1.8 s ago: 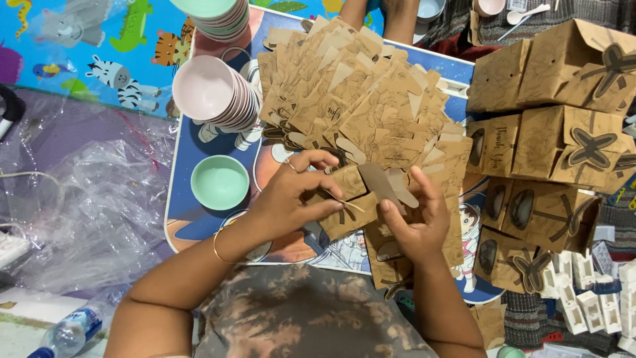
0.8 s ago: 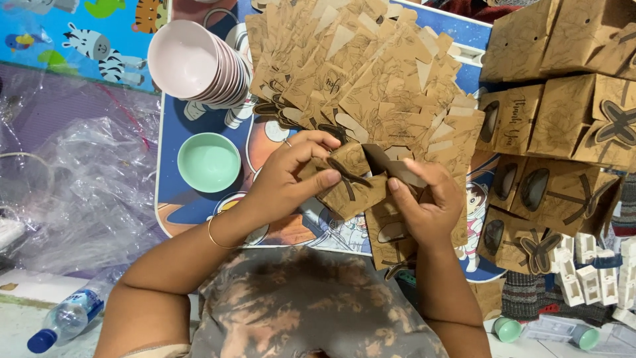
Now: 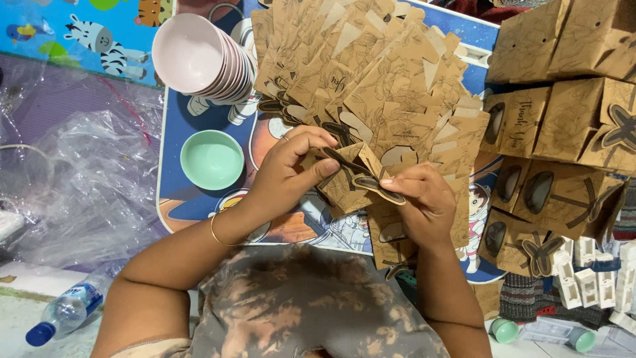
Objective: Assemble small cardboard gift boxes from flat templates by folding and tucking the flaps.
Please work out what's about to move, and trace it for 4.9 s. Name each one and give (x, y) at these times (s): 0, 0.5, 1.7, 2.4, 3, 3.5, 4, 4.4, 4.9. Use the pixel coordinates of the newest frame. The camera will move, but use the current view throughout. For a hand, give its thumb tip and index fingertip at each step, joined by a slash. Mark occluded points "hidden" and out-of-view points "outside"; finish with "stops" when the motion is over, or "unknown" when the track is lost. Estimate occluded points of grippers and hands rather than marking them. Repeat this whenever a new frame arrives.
brown cardboard gift box with butterfly clasp: (351, 179) (349, 182) (342, 184) (345, 184) (338, 187) (339, 187) (350, 179) (372, 182) (363, 160)
left hand: (338, 161)/(331, 158) (347, 175)/(339, 168) (338, 195)/(326, 195) (342, 182)/(329, 182) (324, 166)/(336, 155) (330, 169)/(340, 154) (302, 155)/(337, 138) (330, 208)/(349, 143) (335, 194)/(324, 109)
right hand: (388, 189)/(386, 186) (372, 210)/(375, 187) (364, 195)/(369, 191) (361, 202)/(367, 205) (367, 206)/(378, 208) (341, 239)/(360, 177) (374, 211)/(407, 155) (404, 205)/(401, 164) (402, 204)/(395, 138)

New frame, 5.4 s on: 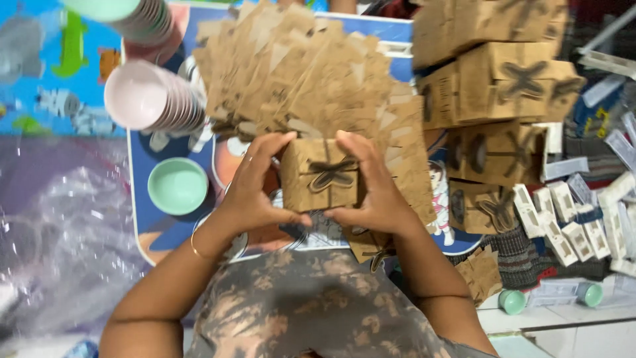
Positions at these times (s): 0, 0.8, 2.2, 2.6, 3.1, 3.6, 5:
brown cardboard gift box with butterfly clasp: (321, 175) (347, 186) outside (562, 7) stops
brown cardboard gift box template with window: (370, 237) (370, 237) (370, 237) (370, 237) (370, 237) (370, 237) (333, 158)
left hand: (312, 231)/(294, 132) (304, 231)/(316, 136) (304, 169)/(317, 137) (307, 166)/(318, 133) (315, 170)/(320, 144) (307, 166)/(312, 150) (308, 166)/(312, 154)
right hand: (324, 218)/(341, 135) (353, 226)/(362, 153) (584, 45)/outside outside (358, 120)/(364, 82) (357, 183)/(356, 155) (320, 149)/(323, 103)

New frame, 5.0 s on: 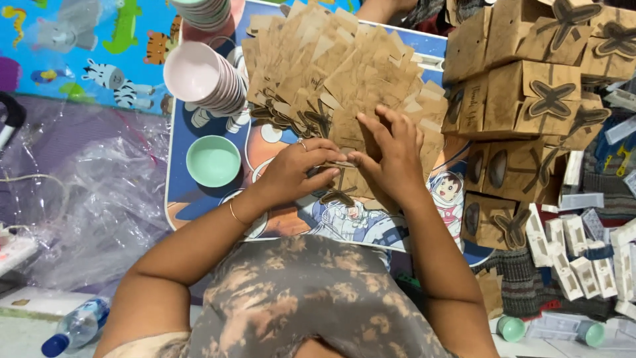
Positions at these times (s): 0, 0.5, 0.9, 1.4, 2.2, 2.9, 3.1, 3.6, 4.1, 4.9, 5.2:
brown cardboard gift box template with window: (363, 167) (370, 165) (368, 170) (343, 129) (346, 140) (348, 145) (348, 145) (349, 148) (349, 150) (346, 143) (367, 137)
left hand: (338, 171)/(343, 160) (333, 164)/(337, 135) (334, 165)/(337, 135) (285, 122)/(295, 123) (297, 139)/(303, 118) (302, 145)/(305, 126) (296, 140)/(316, 138) (305, 141)/(330, 143) (309, 163)/(309, 117) (298, 150)/(309, 121) (322, 171)/(314, 138)
right hand: (349, 157)/(359, 115) (380, 137)/(388, 130) (382, 146)/(386, 139) (404, 135)/(423, 105) (400, 143)/(397, 127) (388, 146)/(385, 134) (391, 143)/(387, 132) (389, 142)/(378, 127) (389, 145)/(391, 110) (367, 177)/(378, 116) (402, 166)/(398, 112)

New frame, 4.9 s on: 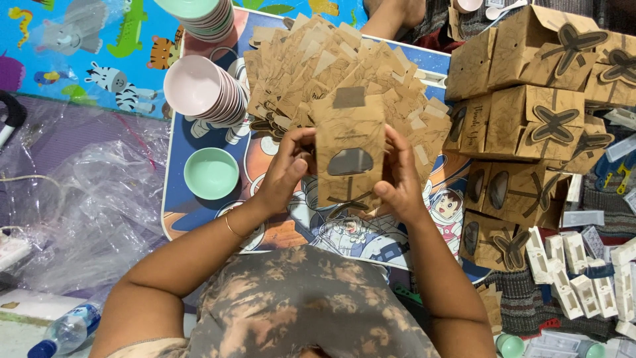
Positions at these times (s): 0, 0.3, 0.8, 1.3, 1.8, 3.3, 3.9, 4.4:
brown cardboard gift box template with window: (350, 151) (371, 146) (375, 162) (352, 177) (347, 181) (334, 182) (321, 169) (347, 179)
left hand: (302, 160)/(313, 130) (325, 180)/(318, 149) (343, 221)/(361, 176) (335, 232)/(321, 148) (330, 224)/(313, 129) (318, 199)/(310, 130) (265, 141)/(288, 132) (300, 150)/(301, 152)
right hand: (370, 189)/(383, 127) (407, 179)/(404, 124) (435, 159)/(392, 129) (423, 196)/(376, 145) (374, 230)/(400, 143) (378, 179)/(391, 154) (370, 197)/(373, 153) (404, 179)/(403, 149)

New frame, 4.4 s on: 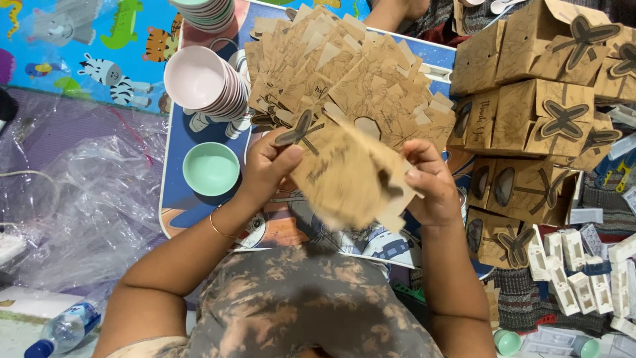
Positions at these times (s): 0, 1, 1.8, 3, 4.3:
brown cardboard gift box template with window: (348, 177) (358, 195) (356, 188) (356, 198) (350, 191)
left hand: (300, 148)/(301, 150) (338, 237)/(347, 143) (342, 229)/(338, 147) (339, 221)/(339, 165) (339, 234)/(334, 172)
right hand: (405, 178)/(405, 147) (401, 188)/(388, 167) (376, 225)/(396, 190) (406, 217)/(410, 161) (360, 205)/(359, 176)

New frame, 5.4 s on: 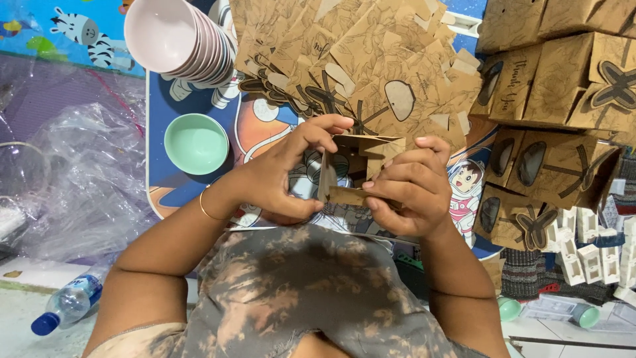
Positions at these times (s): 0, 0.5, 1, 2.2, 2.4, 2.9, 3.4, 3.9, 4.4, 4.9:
brown cardboard gift box template with window: (360, 171) (359, 172) (368, 162) (359, 160) (356, 159) (356, 161) (362, 188) stops
left hand: (327, 207)/(333, 149) (334, 170)/(330, 159) (335, 216)/(334, 159) (328, 188)/(320, 152) (326, 187)/(322, 150) (332, 200)/(328, 130) (327, 210)/(352, 140) (328, 212)/(349, 127) (341, 217)/(356, 139) (340, 217)/(354, 135)
right hand: (365, 199)/(366, 190) (371, 200)/(365, 188) (383, 185)/(378, 174) (361, 203)/(362, 206) (359, 222)/(358, 203) (360, 202)/(360, 204) (382, 164)/(386, 152) (377, 162)/(379, 138) (382, 158)/(382, 142) (414, 156)/(406, 139)

